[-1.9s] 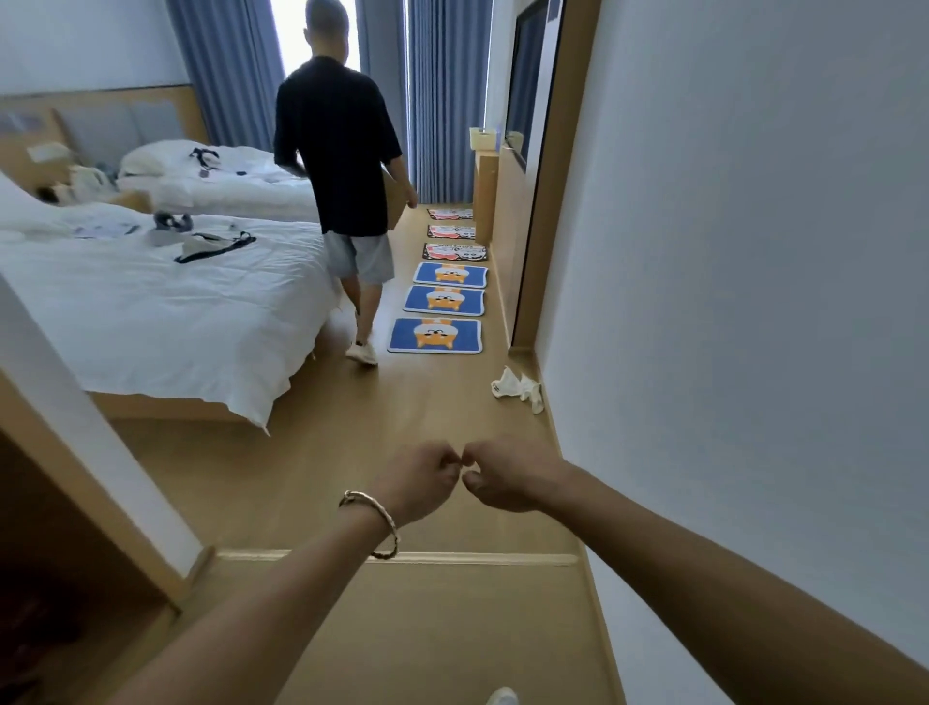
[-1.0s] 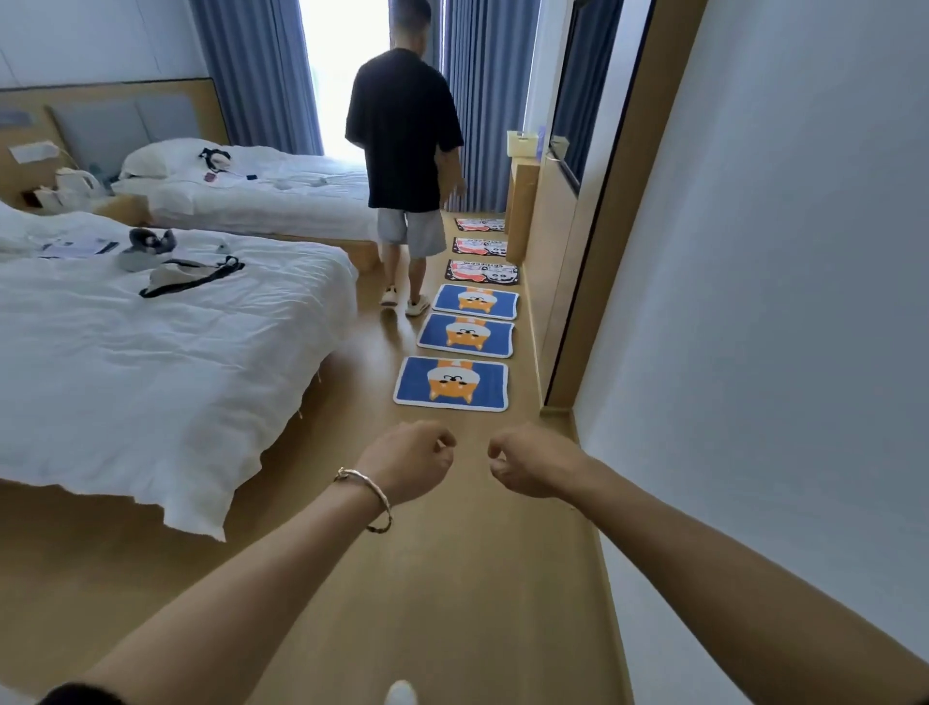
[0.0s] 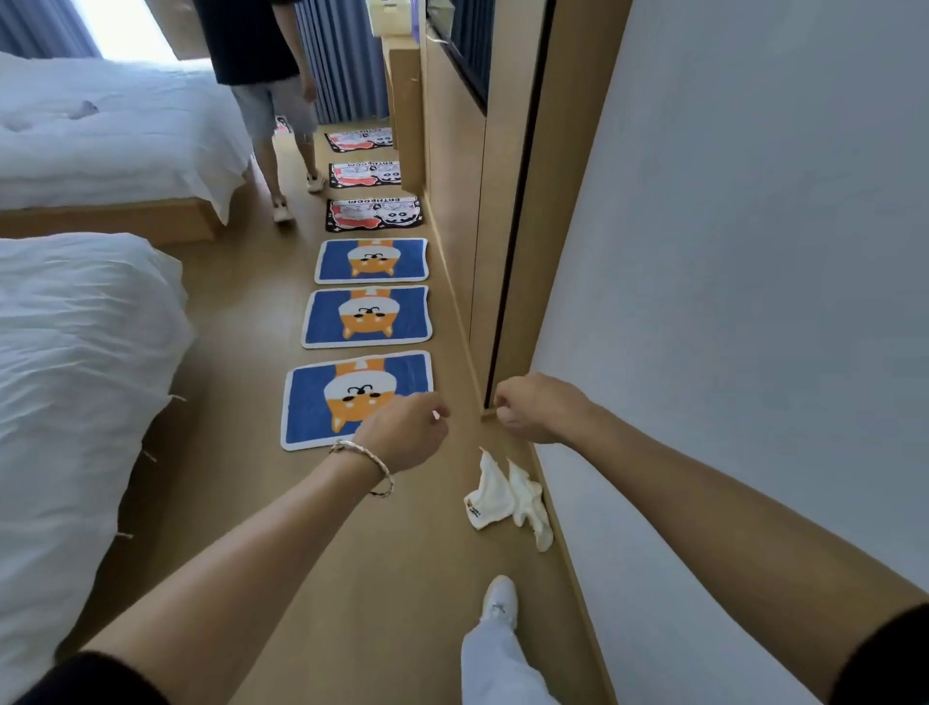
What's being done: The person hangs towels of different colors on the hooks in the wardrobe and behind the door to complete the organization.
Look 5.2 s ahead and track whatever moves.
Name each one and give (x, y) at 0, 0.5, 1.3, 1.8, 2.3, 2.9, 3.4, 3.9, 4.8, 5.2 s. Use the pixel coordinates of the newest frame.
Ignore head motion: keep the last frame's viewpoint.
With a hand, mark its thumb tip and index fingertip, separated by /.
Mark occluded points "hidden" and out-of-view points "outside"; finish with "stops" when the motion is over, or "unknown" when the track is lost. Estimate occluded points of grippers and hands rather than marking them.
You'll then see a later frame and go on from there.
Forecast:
cream hand towel with bear embroidery: (489, 494) (489, 494) (489, 494) (494, 490) (456, 445) (391, 232) (414, 182) (126, 286) hidden hidden
left hand: (442, 410)/(449, 406) (466, 385)/(470, 385) (458, 476)/(462, 475) (444, 515)/(447, 513) (444, 426)/(445, 440) (399, 186)/(400, 183) (424, 141)/(404, 131) (94, 209)/(22, 188) unknown
right hand: (508, 400)/(505, 408) (507, 387)/(507, 400) (475, 482)/(479, 486) (477, 496)/(479, 500) (463, 433)/(465, 438) (410, 226)/(411, 232) (402, 148)/(407, 159) (91, 243)/(133, 269) unknown

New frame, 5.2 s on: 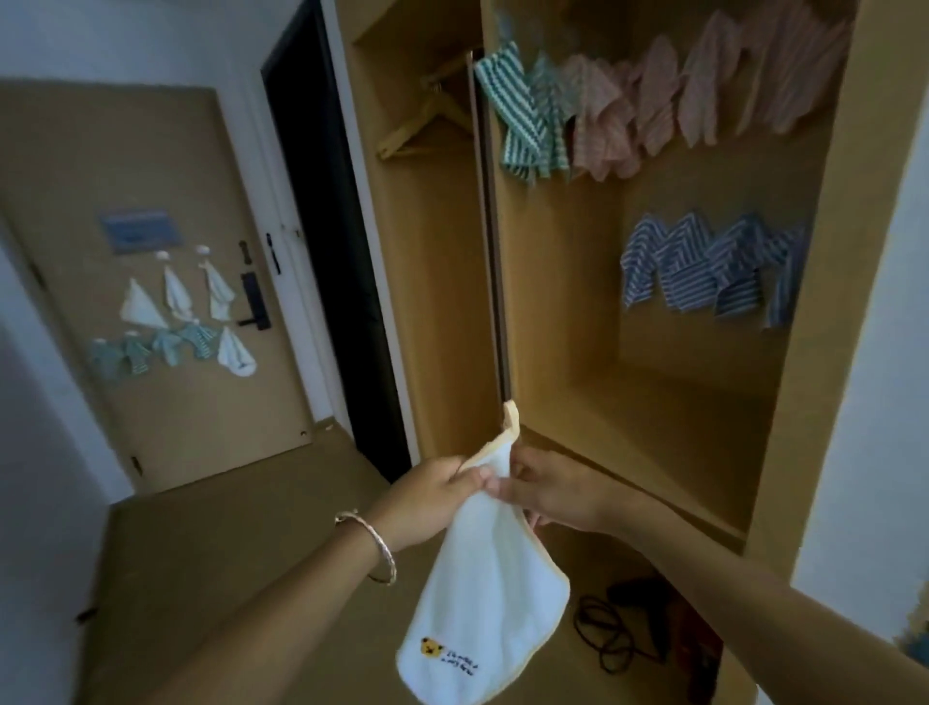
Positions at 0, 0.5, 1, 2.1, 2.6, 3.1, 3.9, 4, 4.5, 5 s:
cream hand towel with bear embroidery: (483, 581) (407, 443) (326, 345) (282, 310) (224, 298) (172, 302) (133, 300) (129, 300) (94, 295) (89, 291)
left hand: (497, 466)/(492, 496) (404, 396)/(406, 415) (321, 321)/(319, 334) (256, 300)/(260, 306) (206, 289)/(209, 297) (151, 286)/(158, 293) (113, 284)/(118, 288) (109, 284)/(114, 290) (86, 284)/(90, 287) (81, 279)/(86, 283)
right hand: (479, 473)/(483, 477) (404, 402)/(409, 427) (336, 329)/(350, 338) (271, 303)/(283, 304) (215, 285)/(225, 290) (160, 293)/(171, 296) (116, 287)/(122, 292) (112, 287)/(120, 291) (86, 285)/(94, 291) (83, 281)/(90, 285)

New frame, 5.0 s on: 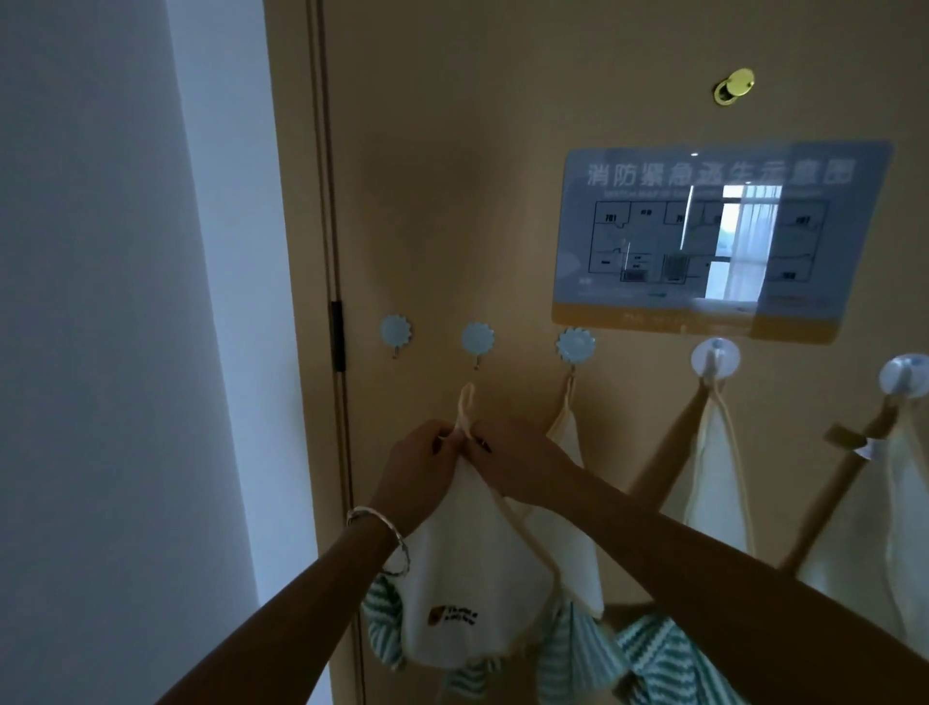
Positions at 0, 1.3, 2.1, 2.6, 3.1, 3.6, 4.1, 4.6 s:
cream hand towel with bear embroidery: (472, 560) (451, 464) (434, 470) (452, 481) (483, 683) hidden hidden hidden
left hand: (457, 424)/(464, 439) (467, 395)/(469, 407) (472, 424)/(470, 439) (488, 624)/(479, 622) outside unknown
right hand: (460, 434)/(476, 463) (468, 401)/(474, 427) (479, 434)/(483, 446) (520, 589)/(527, 593) unknown

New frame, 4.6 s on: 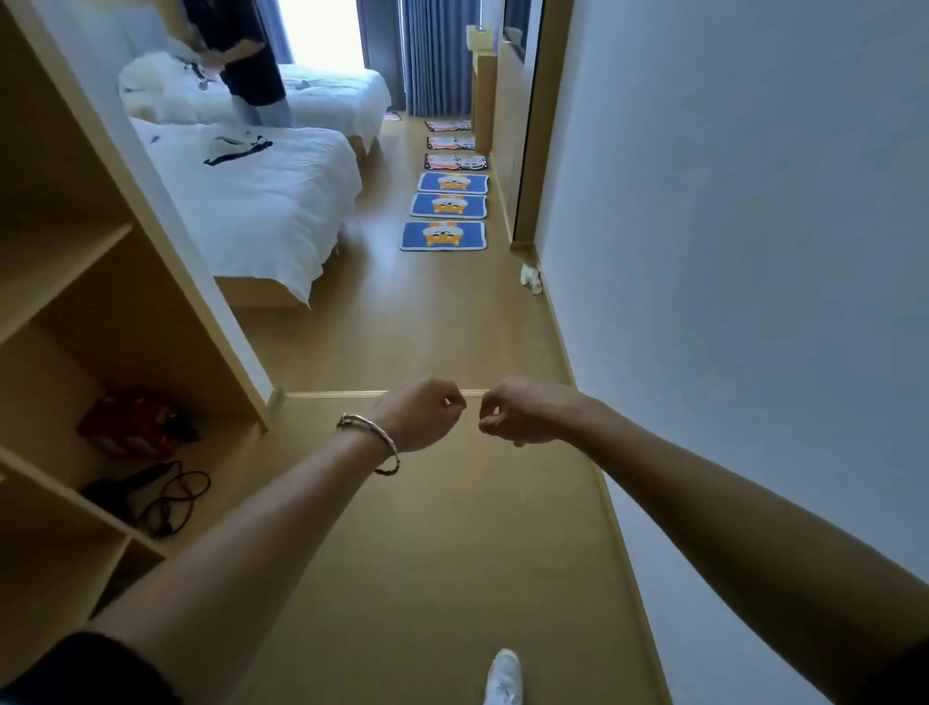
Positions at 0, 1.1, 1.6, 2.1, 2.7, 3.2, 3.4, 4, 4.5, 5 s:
left hand: (458, 403)/(468, 408) (496, 188)/(501, 196) (489, 169)/(491, 166) (500, 148)/(500, 150) (500, 124)/(502, 127) (503, 135)/(504, 139) (505, 148)/(506, 151) (501, 208)/(503, 212) (511, 243)/(513, 245) (505, 256)/(507, 258)
right hand: (480, 420)/(482, 428) (515, 195)/(516, 204) (502, 172)/(502, 176) (513, 151)/(513, 155) (514, 126)/(514, 132) (517, 138)/(517, 146) (522, 150)/(522, 158) (524, 216)/(524, 222) (524, 252)/(523, 256) (528, 264)/(531, 267)

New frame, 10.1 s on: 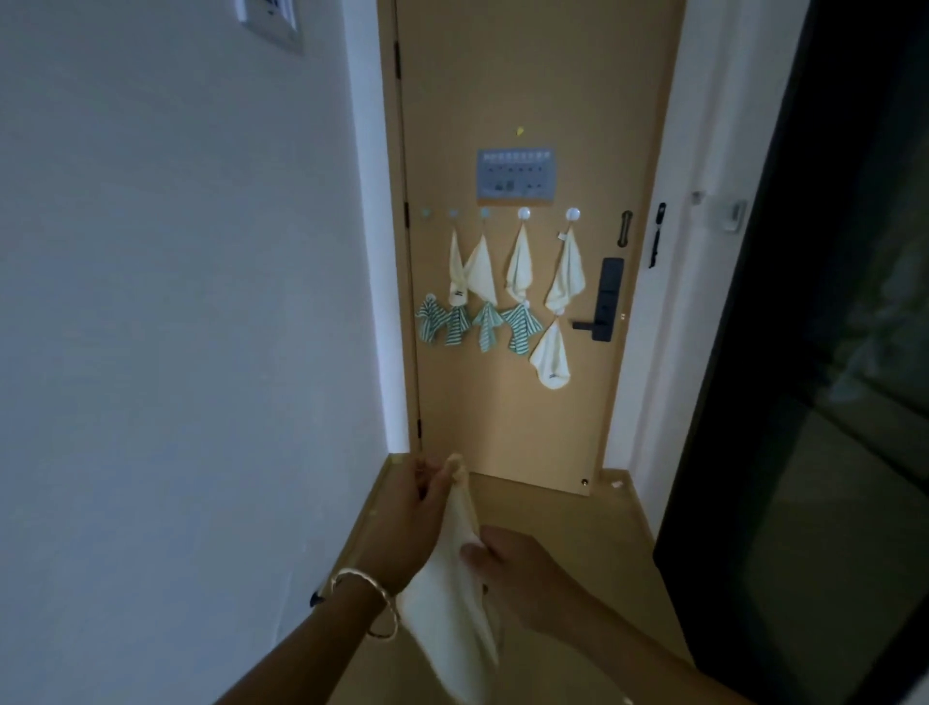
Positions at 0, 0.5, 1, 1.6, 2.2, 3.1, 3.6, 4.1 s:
cream hand towel with tan trim: (453, 589) (439, 412) (425, 357) (423, 299) (417, 258) stops
left hand: (461, 462)/(461, 472) (439, 383)/(446, 390) (416, 326)/(421, 336) (413, 273)/(419, 279) (413, 232)/(416, 239) stops
right hand: (463, 544)/(467, 569) (445, 376)/(448, 388) (434, 325)/(437, 333) (424, 278)/(426, 288) (419, 233)/(421, 241) stops

